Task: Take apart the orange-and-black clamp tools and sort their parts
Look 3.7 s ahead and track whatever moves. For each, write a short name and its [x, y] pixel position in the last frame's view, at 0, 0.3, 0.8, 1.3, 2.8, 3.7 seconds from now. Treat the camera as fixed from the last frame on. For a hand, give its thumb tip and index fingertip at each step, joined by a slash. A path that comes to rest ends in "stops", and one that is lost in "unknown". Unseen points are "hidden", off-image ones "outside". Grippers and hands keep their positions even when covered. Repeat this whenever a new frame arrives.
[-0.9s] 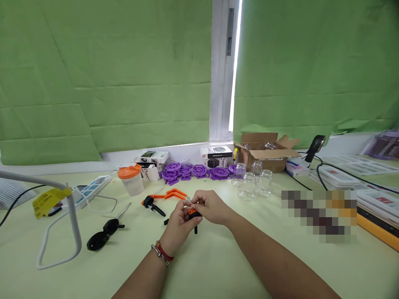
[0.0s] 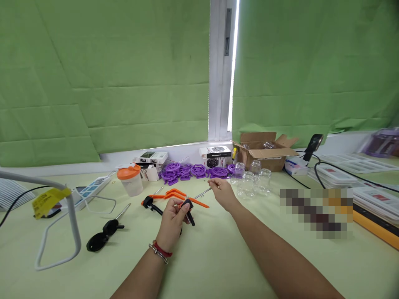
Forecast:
orange-and-black clamp tool: [186, 204] [180, 201] [178, 201] [177, 201] [166, 198] [171, 200]
small black clamp handle piece: hidden hidden hidden hidden [188, 218] [188, 209]
left hand: [190, 203]/[183, 205] [183, 199]/[178, 202] [183, 199]/[175, 203] [182, 199]/[175, 202] [169, 195]/[163, 200] [175, 197]/[169, 200]
right hand: [211, 182]/[207, 183] [210, 190]/[207, 188] [208, 197]/[205, 201] [211, 198]/[210, 201] [186, 221]/[185, 222] [189, 214]/[185, 212]

